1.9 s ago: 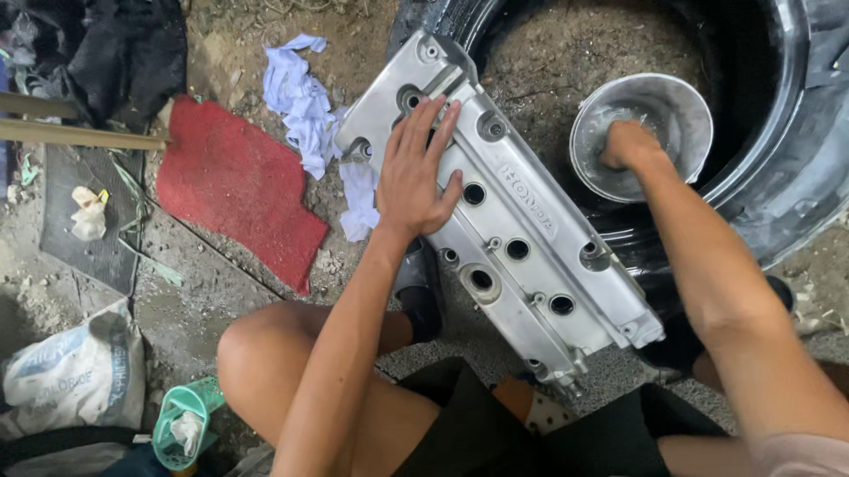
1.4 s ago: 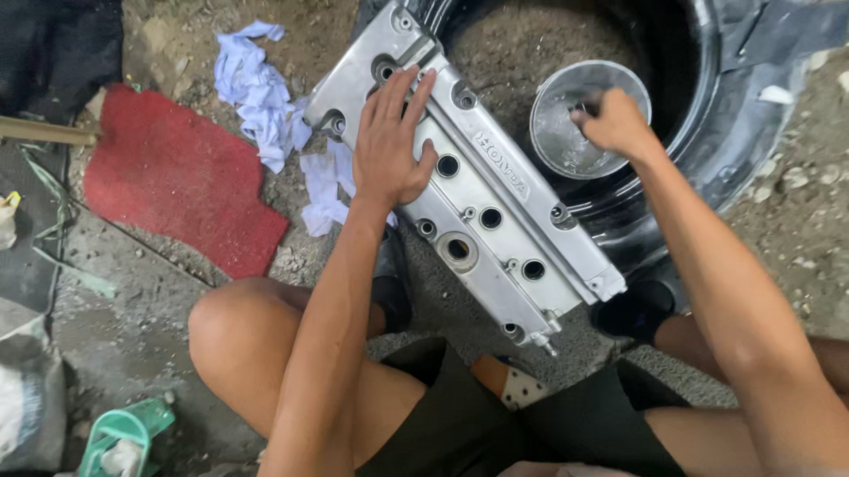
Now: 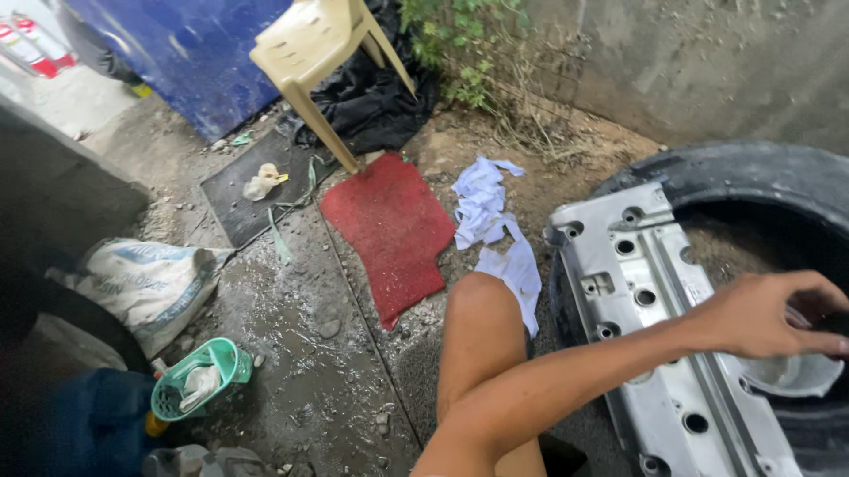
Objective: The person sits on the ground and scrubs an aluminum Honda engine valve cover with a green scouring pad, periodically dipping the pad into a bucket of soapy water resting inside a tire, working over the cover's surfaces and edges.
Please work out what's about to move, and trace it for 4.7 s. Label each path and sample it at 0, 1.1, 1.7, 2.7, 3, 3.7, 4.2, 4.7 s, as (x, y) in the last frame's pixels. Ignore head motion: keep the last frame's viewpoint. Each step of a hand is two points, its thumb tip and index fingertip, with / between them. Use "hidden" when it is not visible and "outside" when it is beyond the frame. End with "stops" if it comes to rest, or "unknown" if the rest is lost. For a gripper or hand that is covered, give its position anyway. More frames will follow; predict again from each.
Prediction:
aluminum Honda valve cover: (663, 338) (663, 338) (661, 318) (631, 313) stops
green scouring pad: hidden (836, 367) (834, 473) outside outside outside outside outside
black sandpaper with yellow backing: hidden (831, 388) outside hidden hidden outside outside outside
left hand: (837, 348)/(830, 317) (842, 414)/(845, 366) (781, 392)/(776, 376) (713, 457)/(730, 414) (720, 464)/(726, 410) (718, 467)/(714, 409) (710, 464)/(716, 407) (719, 469)/(720, 408)
right hand: (800, 336)/(810, 309) outside/(836, 357) outside/(832, 470) outside outside outside outside outside

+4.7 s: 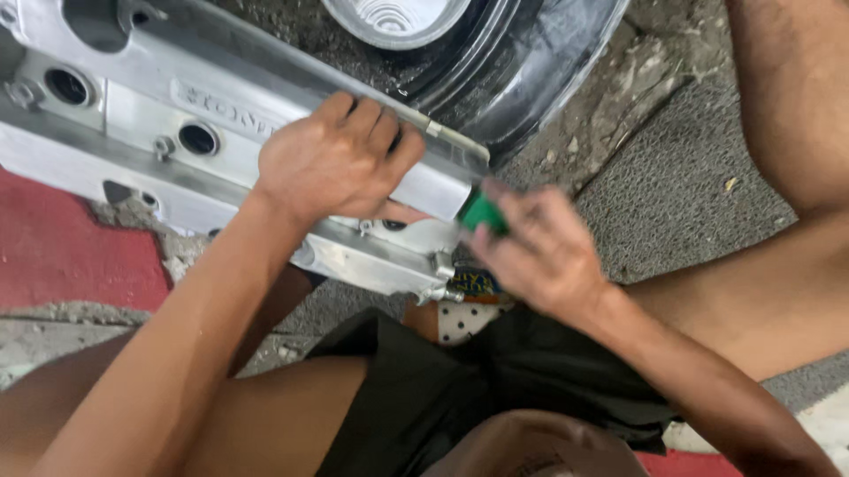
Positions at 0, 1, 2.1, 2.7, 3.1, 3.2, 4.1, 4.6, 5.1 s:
aluminum Honda valve cover: (210, 130) (212, 132) (251, 130) (260, 125) (259, 128) (259, 126) (235, 128) (237, 130) (229, 132)
green scouring pad: (483, 213) (528, 155) (518, 192) (511, 190) (505, 194) (498, 190) (488, 171) (482, 168) hidden
black sandpaper with yellow backing: (511, 187) (542, 185) (502, 195) (497, 198) (486, 192) (484, 188) hidden hidden hidden
left hand: (429, 216)/(383, 139) (424, 218)/(384, 141) (390, 155)/(383, 144) (416, 163)/(385, 141) (431, 208)/(385, 142) (431, 209)/(385, 142) (432, 217)/(389, 133) stops
right hand: (483, 221)/(488, 229) (545, 177)/(555, 179) (521, 214)/(522, 180) (508, 217)/(517, 195) (501, 215)/(515, 208) (499, 208)/(521, 209) (490, 133)/(489, 165) (492, 134)/(509, 158) (491, 135)/(511, 156)

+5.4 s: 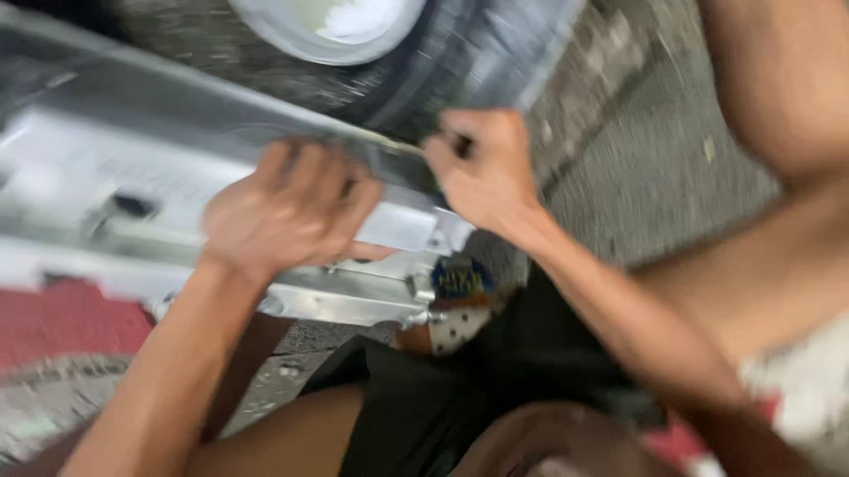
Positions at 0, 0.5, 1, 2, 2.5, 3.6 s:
aluminum Honda valve cover: (172, 183) (161, 184) (183, 192) (168, 180) (143, 186) (141, 203)
green scouring pad: hidden hidden hidden hidden (410, 183) (495, 142)
left hand: (395, 248)/(334, 177) (398, 253)/(334, 178) (396, 262)/(335, 187) (387, 237)/(336, 180) (384, 248)/(332, 175) (427, 237)/(372, 140)
right hand: (449, 142)/(470, 160) (426, 150)/(451, 163) (425, 163)/(440, 178) (431, 174)/(450, 191) (389, 175)/(403, 185) (495, 93)/(493, 125)

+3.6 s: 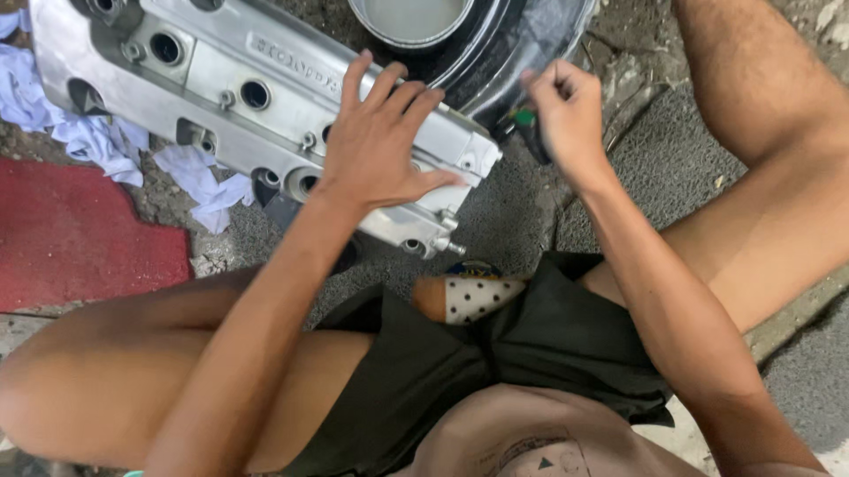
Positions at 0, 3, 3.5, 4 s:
aluminum Honda valve cover: (265, 99) hidden hidden (282, 94)
green scouring pad: (525, 119) (407, 19) hidden hidden
black sandpaper with yellow backing: (535, 140) hidden (552, 103) (545, 117)
right hand: (529, 78)/(525, 106) (406, 41)/(420, 33) (567, 82)/(560, 85) (570, 95)/(538, 96)

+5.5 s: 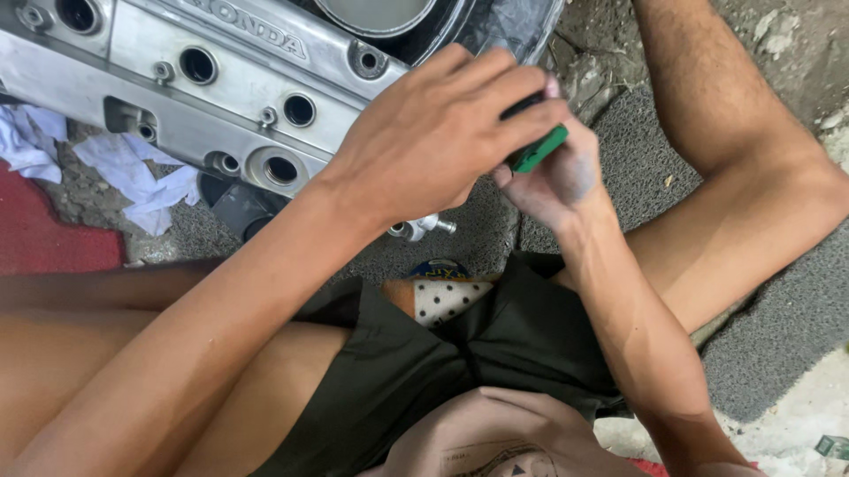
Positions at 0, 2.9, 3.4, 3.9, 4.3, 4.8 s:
green scouring pad: (540, 148) (419, 200) (444, 203) (409, 210) (414, 200) (421, 201)
black sandpaper with yellow backing: (525, 113) (409, 211) (429, 213) hidden hidden hidden
right hand: (558, 86)/(514, 93) (425, 225)/(390, 184) (445, 223)/(421, 207) (402, 222)/(374, 200) (408, 220)/(381, 198) (415, 219)/(391, 201)

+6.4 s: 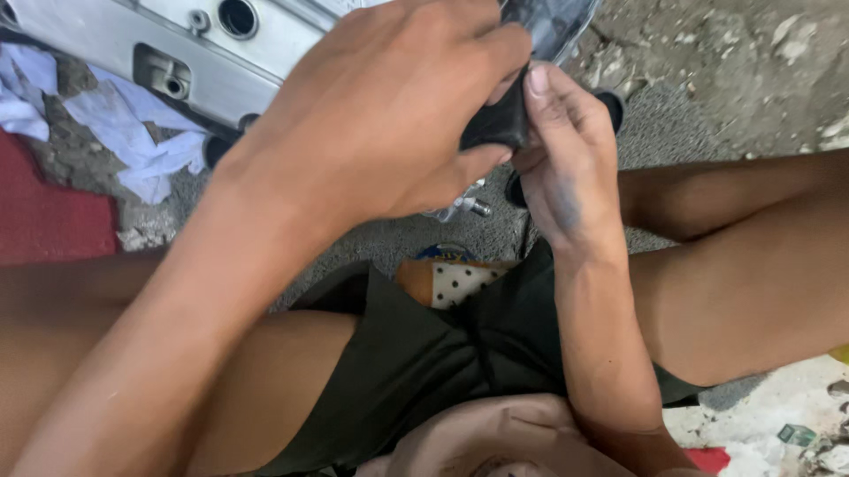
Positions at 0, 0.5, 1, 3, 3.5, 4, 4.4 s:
aluminum Honda valve cover: (245, 46) (245, 46) (245, 46) (245, 46) (245, 46) (245, 46) (291, 63)
green scouring pad: hidden hidden (554, 130) (510, 72) (496, 72) (484, 72) (484, 72)
black sandpaper with yellow backing: (501, 117) (505, 88) (548, 76) (567, 112) (498, 206) (491, 201) (488, 203)
left hand: (489, 156)/(494, 69) (497, 145)/(478, 81) (532, 128)/(524, 60) (559, 83)/(556, 51) unknown
right hand: (548, 73)/(501, 91) (519, 141)/(506, 69) (583, 124)/(543, 64) (583, 98)/(589, 88) (486, 203)/(491, 181) (498, 205)/(484, 207) (471, 228)/(487, 221)

